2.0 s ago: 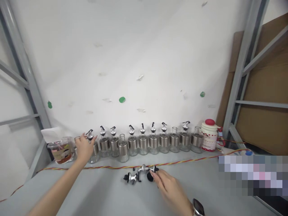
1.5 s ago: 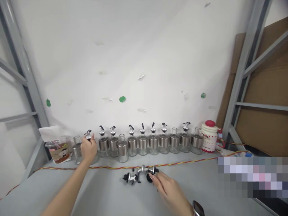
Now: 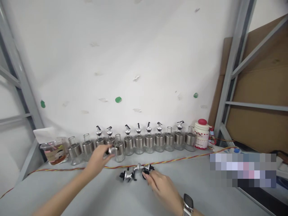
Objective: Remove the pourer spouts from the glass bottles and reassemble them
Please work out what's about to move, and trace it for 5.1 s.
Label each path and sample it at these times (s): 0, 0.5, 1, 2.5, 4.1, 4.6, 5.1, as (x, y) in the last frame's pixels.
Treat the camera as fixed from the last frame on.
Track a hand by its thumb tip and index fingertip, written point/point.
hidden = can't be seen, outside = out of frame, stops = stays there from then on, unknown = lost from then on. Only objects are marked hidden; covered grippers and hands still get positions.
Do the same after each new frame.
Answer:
silver and black pourer spout: (111, 151) (121, 167) stops
silver and black pourer spout: (99, 131) (99, 131) hidden (120, 160) (129, 179) stops
left hand: (112, 153)/(111, 146) (101, 140)/(97, 135) unknown
right hand: (147, 175)/(150, 185) (146, 179)/(148, 190) (148, 179)/(149, 191) (146, 182)/(149, 195) stops

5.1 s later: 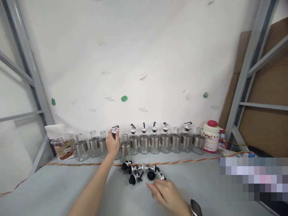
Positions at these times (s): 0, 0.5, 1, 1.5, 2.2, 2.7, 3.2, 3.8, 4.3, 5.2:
silver and black pourer spout: (114, 131) (109, 129) (121, 172) (122, 178) stops
silver and black pourer spout: (133, 129) (133, 129) (133, 129) (133, 130) (134, 130) (133, 129) (132, 129) (135, 129) (139, 174) (139, 174)
left hand: (118, 133)/(115, 130) (113, 130)/(110, 127) (123, 174)/(117, 176) (110, 165)/(107, 174) (110, 167)/(107, 179) (111, 168)/(107, 181) (111, 168)/(108, 180) (109, 167)/(108, 181) (109, 167)/(108, 180) (111, 169)/(108, 182)
right hand: (150, 184)/(154, 197) (150, 184)/(154, 197) (149, 181)/(150, 192) (132, 134)/(135, 130) (131, 132)/(133, 129) (130, 131)/(133, 130) (130, 131)/(133, 128) (133, 134)/(135, 128) (142, 155)/(143, 146) unknown

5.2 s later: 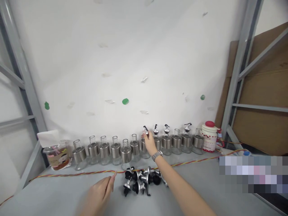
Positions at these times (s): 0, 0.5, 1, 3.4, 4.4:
silver and black pourer spout: (146, 132) (147, 132) (147, 132) hidden (132, 208)

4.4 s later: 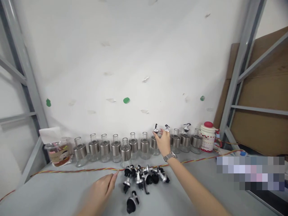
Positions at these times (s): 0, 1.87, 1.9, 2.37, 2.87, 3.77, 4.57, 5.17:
silver and black pourer spout: (132, 203) (133, 203) (133, 202) (133, 202) (132, 202) (132, 202) (132, 195) (130, 190)
silver and black pourer spout: (156, 130) (159, 129) (158, 129) (158, 130) (158, 129) (158, 129) (153, 163) hidden
left hand: (116, 175)/(114, 188) (130, 196)/(121, 206) (130, 196)/(121, 206) (130, 196)/(121, 206) (129, 196)/(120, 206) (130, 195)/(121, 206) (130, 206)/(120, 207) (127, 194)/(120, 202)

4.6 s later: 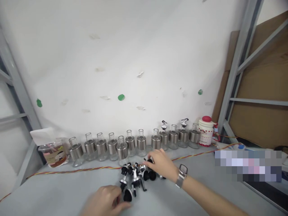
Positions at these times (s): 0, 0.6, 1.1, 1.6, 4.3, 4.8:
silver and black pourer spout: (164, 126) (164, 126) (171, 127) (168, 125) (171, 159) (171, 159)
silver and black pourer spout: (184, 124) (184, 124) (184, 124) (184, 124) (190, 125) (188, 123)
left hand: (127, 205)/(117, 206) (124, 193)/(117, 201) stops
right hand: (144, 158)/(149, 156) (162, 128)/(164, 125) (167, 128)/(166, 128) (167, 126)/(168, 123) (186, 126)/(188, 125) (185, 125)/(187, 122)

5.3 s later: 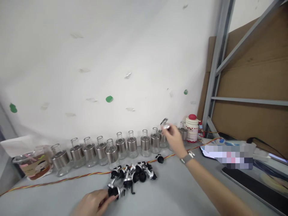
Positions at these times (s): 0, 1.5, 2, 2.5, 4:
silver and black pourer spout: (127, 182) (127, 182) (141, 191) (136, 198) (137, 201)
silver and black pourer spout: (165, 125) (158, 161) (152, 164) stops
right hand: (164, 130)/(163, 128) (155, 161)/(157, 158) (138, 202)/(138, 174) (139, 186)/(139, 197) (137, 187)/(137, 202)

